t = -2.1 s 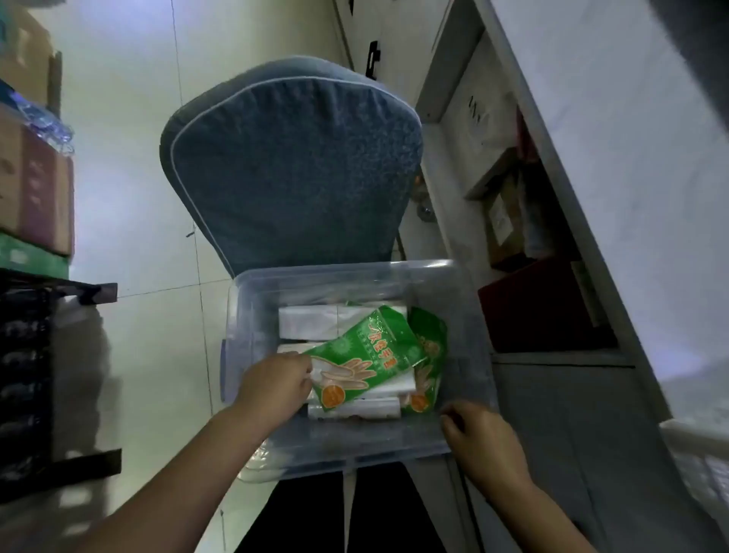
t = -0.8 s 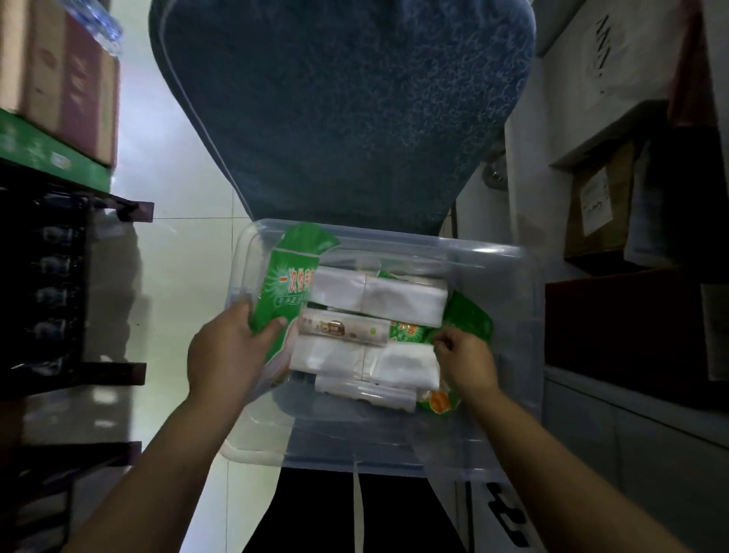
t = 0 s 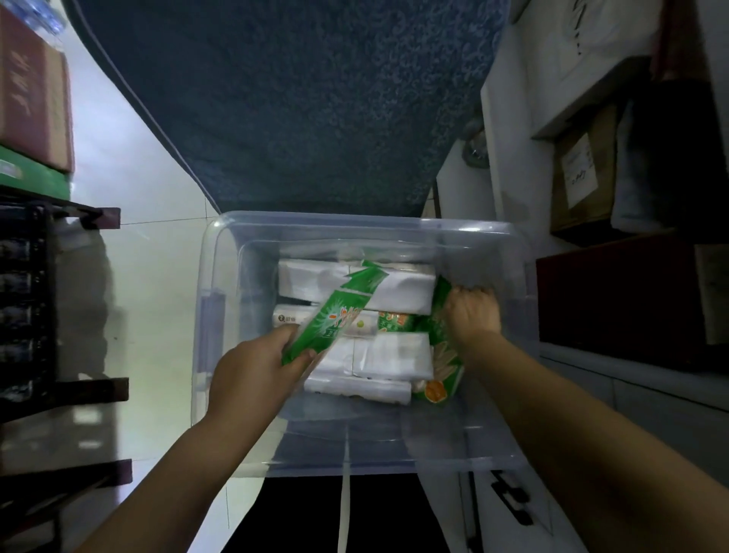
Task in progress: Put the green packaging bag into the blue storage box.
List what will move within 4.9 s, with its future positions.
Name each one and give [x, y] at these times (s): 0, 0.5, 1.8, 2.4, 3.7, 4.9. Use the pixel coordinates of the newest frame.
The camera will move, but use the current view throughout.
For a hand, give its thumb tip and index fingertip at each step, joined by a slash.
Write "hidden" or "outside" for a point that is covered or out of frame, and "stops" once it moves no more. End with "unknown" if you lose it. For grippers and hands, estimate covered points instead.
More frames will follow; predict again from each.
green disposable glove packet: [333, 317] [330, 302] hidden hidden hidden outside
green disposable glove packet: [442, 348] [469, 324] hidden hidden hidden hidden
left hand: [311, 350]/[303, 341] [303, 320]/[297, 313] outside unknown
right hand: [457, 307]/[455, 303] [494, 353]/[503, 362] outside unknown

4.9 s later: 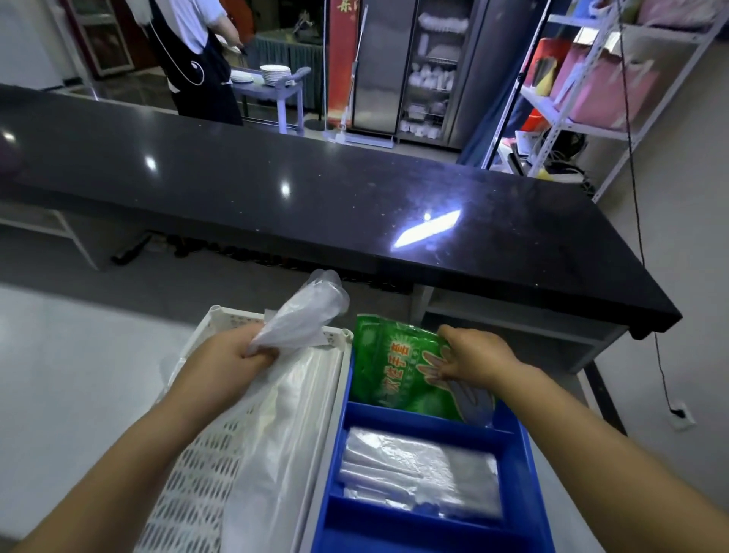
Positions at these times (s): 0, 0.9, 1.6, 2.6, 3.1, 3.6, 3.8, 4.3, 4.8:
green disposable glove packet: [419, 372] [434, 352] [434, 352] [427, 365] [432, 364] [429, 367] [428, 365] [431, 355] [431, 355]
loose clear plastic gloves: [298, 317] [456, 395] [451, 401] [472, 406] [462, 402] stops
left hand: [271, 351]/[282, 355] [417, 376]/[417, 369] [420, 409]/[436, 378] [438, 411]/[456, 396] [426, 371]/[438, 354] [409, 344]/[408, 335] [405, 344]/[409, 326] [306, 424]/[306, 419] outside
right hand: [433, 376]/[441, 347] [482, 396]/[478, 391] [463, 403]/[456, 377] [459, 357]/[460, 342] [469, 353]/[468, 322] [476, 358]/[472, 347] [483, 359]/[478, 346] [383, 398]/[383, 400] outside

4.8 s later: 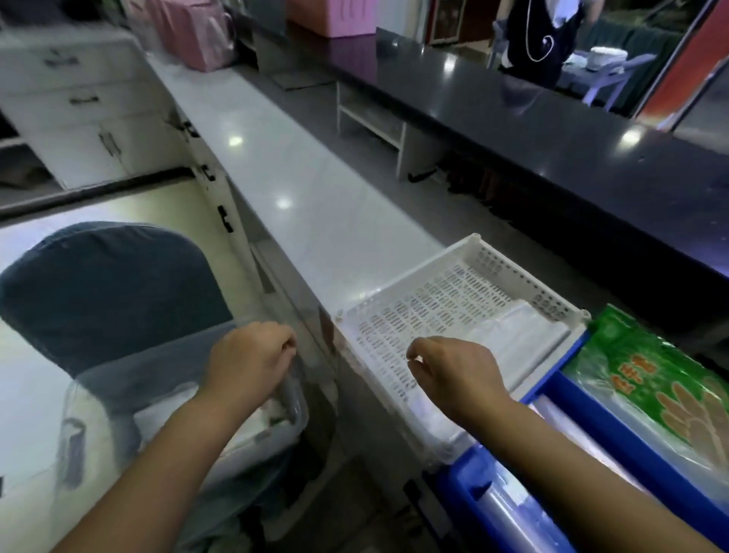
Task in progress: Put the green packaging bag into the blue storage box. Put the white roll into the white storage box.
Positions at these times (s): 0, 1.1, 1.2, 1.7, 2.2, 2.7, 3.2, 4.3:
folded bundle of white plastic bags: hidden [154, 411] [154, 411] [155, 409] [131, 357] [58, 380] [35, 404] [147, 303]
folded bundle of white plastic bags: hidden [163, 383] [163, 383] [163, 383] [163, 383] [165, 383] [176, 416] [258, 266]
left hand: [287, 349]/[290, 352] [89, 437]/[92, 436] [100, 436]/[107, 434] [139, 428]/[147, 428] [178, 407]/[181, 385] [82, 385]/[76, 390] [62, 412]/[54, 416] [199, 300]/[194, 297]
right hand: [410, 354]/[408, 356] [233, 412]/[236, 410] [234, 418]/[245, 411] [218, 415]/[222, 410] [189, 368]/[178, 361] [191, 380]/[190, 373] [197, 414]/[201, 404] [274, 299]/[271, 297]

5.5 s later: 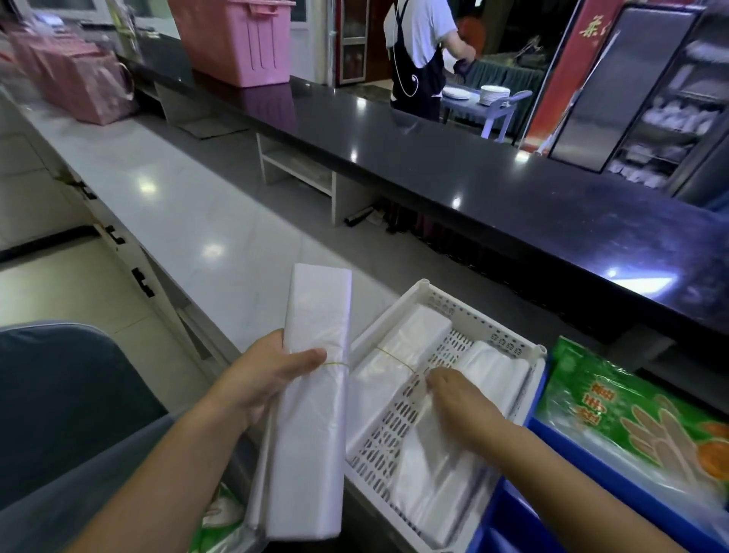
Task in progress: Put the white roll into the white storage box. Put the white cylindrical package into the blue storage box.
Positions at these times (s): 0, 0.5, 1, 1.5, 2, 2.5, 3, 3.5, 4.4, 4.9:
folded bundle of white plastic bags: [310, 399] [398, 383] [433, 408] [419, 402] [440, 387] [431, 391] stops
left hand: [336, 364]/[326, 345] [420, 358]/[420, 335] [438, 389]/[438, 355] [413, 385]/[429, 383] [439, 411]/[434, 389] [327, 376]/[315, 388] outside outside outside outside
right hand: [436, 397]/[429, 384] [480, 433]/[474, 416] [495, 448]/[492, 426] [474, 397]/[451, 354] [459, 389]/[448, 383] [387, 370]/[384, 374] [123, 436]/[128, 433] outside outside outside

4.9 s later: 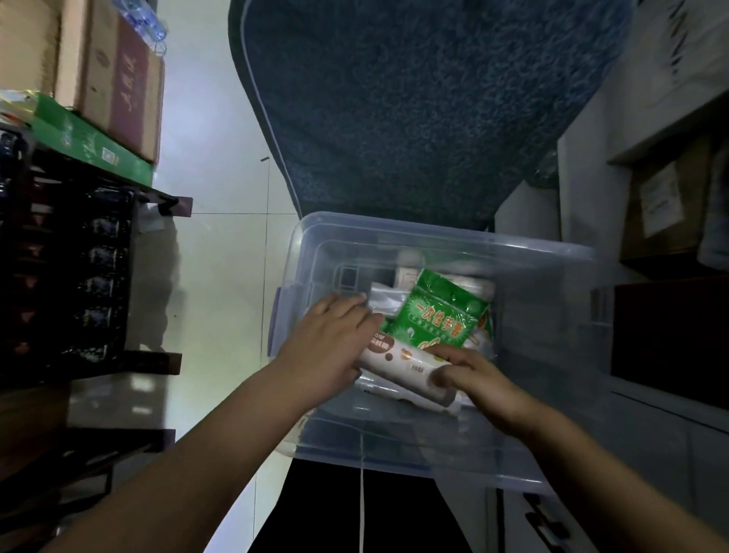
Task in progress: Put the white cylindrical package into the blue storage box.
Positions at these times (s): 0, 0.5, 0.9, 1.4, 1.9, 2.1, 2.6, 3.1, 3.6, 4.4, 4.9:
white roll with printed label: [396, 363] [329, 301] [335, 316] [396, 294] outside outside outside outside outside outside outside
white roll with printed label: [401, 395] [400, 388] [406, 387] [569, 474] hidden hidden hidden hidden hidden hidden hidden
left hand: [350, 380]/[371, 330] [300, 341]/[291, 301] [304, 368]/[291, 318] [334, 383]/[337, 309] outside unknown
right hand: [430, 379]/[409, 370] [422, 402]/[430, 381] [428, 417]/[442, 385] [560, 545]/[624, 520] unknown

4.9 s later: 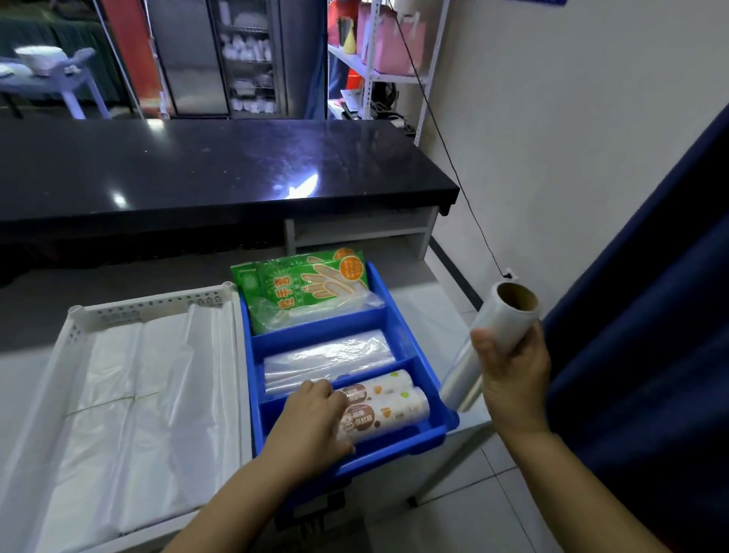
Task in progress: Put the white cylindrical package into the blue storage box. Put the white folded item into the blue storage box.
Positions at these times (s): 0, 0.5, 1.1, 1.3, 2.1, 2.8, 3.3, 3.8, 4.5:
white roll with printed label: [376, 416] [377, 429] [342, 448] [342, 448] [342, 448] hidden hidden hidden hidden
roll of cling film: [490, 345] [467, 348] [367, 399] [363, 403] [342, 401] [342, 401] hidden hidden hidden
left hand: [360, 440]/[354, 396] [370, 434]/[350, 403] [258, 372]/[261, 375] [252, 380]/[256, 384] [205, 446]/[208, 449] outside unknown
right hand: [470, 335]/[500, 306] [448, 340]/[471, 316] [324, 433]/[320, 388] [316, 449]/[310, 399] [278, 398]/[276, 399] outside outside outside outside

